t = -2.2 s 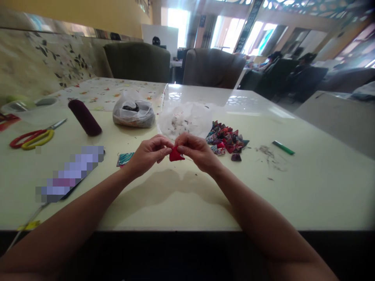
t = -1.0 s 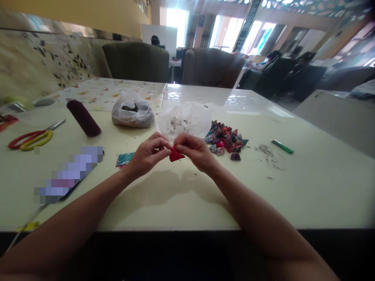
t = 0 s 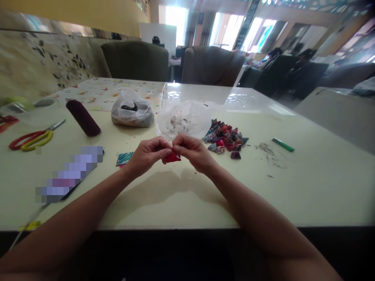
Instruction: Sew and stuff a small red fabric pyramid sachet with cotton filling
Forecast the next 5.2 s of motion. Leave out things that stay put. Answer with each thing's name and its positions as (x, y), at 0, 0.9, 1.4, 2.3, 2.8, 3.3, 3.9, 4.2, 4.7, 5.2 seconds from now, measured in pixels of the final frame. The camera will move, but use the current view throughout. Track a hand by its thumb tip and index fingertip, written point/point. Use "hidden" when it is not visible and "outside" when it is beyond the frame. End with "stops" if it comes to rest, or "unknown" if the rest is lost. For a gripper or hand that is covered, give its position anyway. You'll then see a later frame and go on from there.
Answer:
small red fabric sachet: (172, 157) (173, 152) (172, 148) (174, 149) (174, 151) (172, 148) (172, 152) (172, 152) (173, 150) (174, 153)
left hand: (174, 151)/(171, 151) (171, 151)/(171, 152) (171, 149)/(170, 151) (173, 152)/(175, 154) (172, 152)/(172, 154) (169, 148)/(167, 149) (171, 148)/(166, 147) (171, 150)/(165, 146) (169, 147)/(167, 144) (172, 151)/(170, 152)

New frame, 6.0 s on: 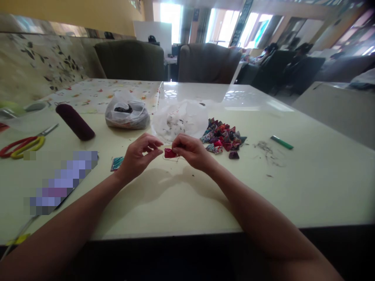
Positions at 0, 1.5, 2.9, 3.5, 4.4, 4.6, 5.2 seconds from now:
small red fabric sachet: (170, 153) (167, 151) (167, 158) (169, 164) stops
left hand: (162, 150)/(161, 146) (167, 153)/(163, 155) (168, 153)/(167, 154) (171, 161)/(172, 162) (171, 157)/(172, 164) stops
right hand: (173, 149)/(176, 152) (171, 146)/(173, 149) (168, 148)/(173, 151) (170, 157)/(172, 155) (170, 158)/(172, 159) stops

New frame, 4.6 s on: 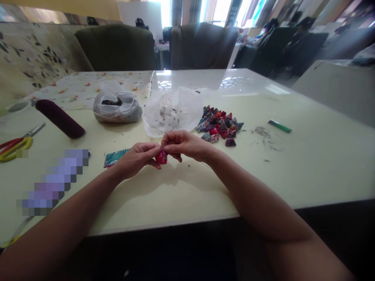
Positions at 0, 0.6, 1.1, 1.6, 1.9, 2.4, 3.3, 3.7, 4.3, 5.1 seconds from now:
small red fabric sachet: (161, 157) (162, 157) (162, 159) (162, 160) (162, 159) (162, 159) (162, 158) (161, 156) (152, 143) (159, 147)
left hand: (162, 149)/(166, 156) (163, 149)/(165, 158) (163, 150)/(165, 159) (163, 151)/(167, 158) (163, 150)/(165, 158) (163, 150)/(165, 158) (164, 150)/(164, 159) (163, 149)/(164, 158) (151, 136)/(156, 140) (157, 142)/(159, 141)
right hand: (162, 150)/(163, 151) (163, 151)/(164, 153) (164, 152)/(164, 154) (163, 153)/(165, 155) (162, 151)/(164, 155) (163, 152)/(164, 154) (167, 153)/(167, 154) (165, 150)/(169, 149) (157, 149)/(156, 149) (158, 136)/(166, 141)

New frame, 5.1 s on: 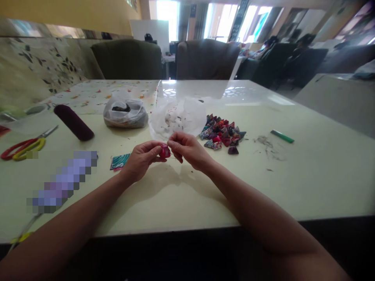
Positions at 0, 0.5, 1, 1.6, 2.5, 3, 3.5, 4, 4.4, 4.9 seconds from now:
left hand: (164, 147)/(165, 146) (164, 148)/(166, 147) (165, 148)/(166, 149) (163, 147)/(162, 147) (164, 147)/(164, 148) (166, 150)/(165, 151) (165, 147)/(164, 150) (159, 141)/(157, 145) stops
right hand: (165, 142)/(172, 147) (160, 149)/(171, 149) (164, 147)/(171, 150) (169, 148)/(170, 149) (167, 150)/(169, 150) (167, 152)/(169, 155) (166, 150)/(170, 155) (162, 154)/(161, 154) (159, 155)/(168, 158) (164, 150)/(168, 155)

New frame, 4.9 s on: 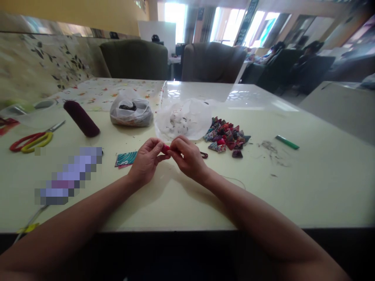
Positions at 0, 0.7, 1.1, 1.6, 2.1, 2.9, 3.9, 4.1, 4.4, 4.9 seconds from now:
small red fabric sachet: (166, 148) (167, 149) (168, 147) (169, 148) (169, 151) (169, 150) (169, 154) (170, 156) (169, 154) (167, 148)
left hand: (165, 143)/(162, 146) (166, 143)/(164, 146) (169, 148)/(168, 142) (169, 148)/(167, 150) (167, 150)/(162, 153) (167, 148)/(167, 150) (170, 150)/(166, 153) (172, 151)/(168, 154) (169, 149)/(165, 152) (163, 144)/(160, 148)
right hand: (170, 150)/(174, 155) (174, 148)/(177, 155) (174, 148)/(177, 155) (174, 148)/(176, 155) (173, 150)/(179, 154) (174, 146)/(172, 151) (172, 149)/(176, 155) (172, 150)/(174, 154) (173, 149)/(173, 153) (172, 144)/(174, 146)

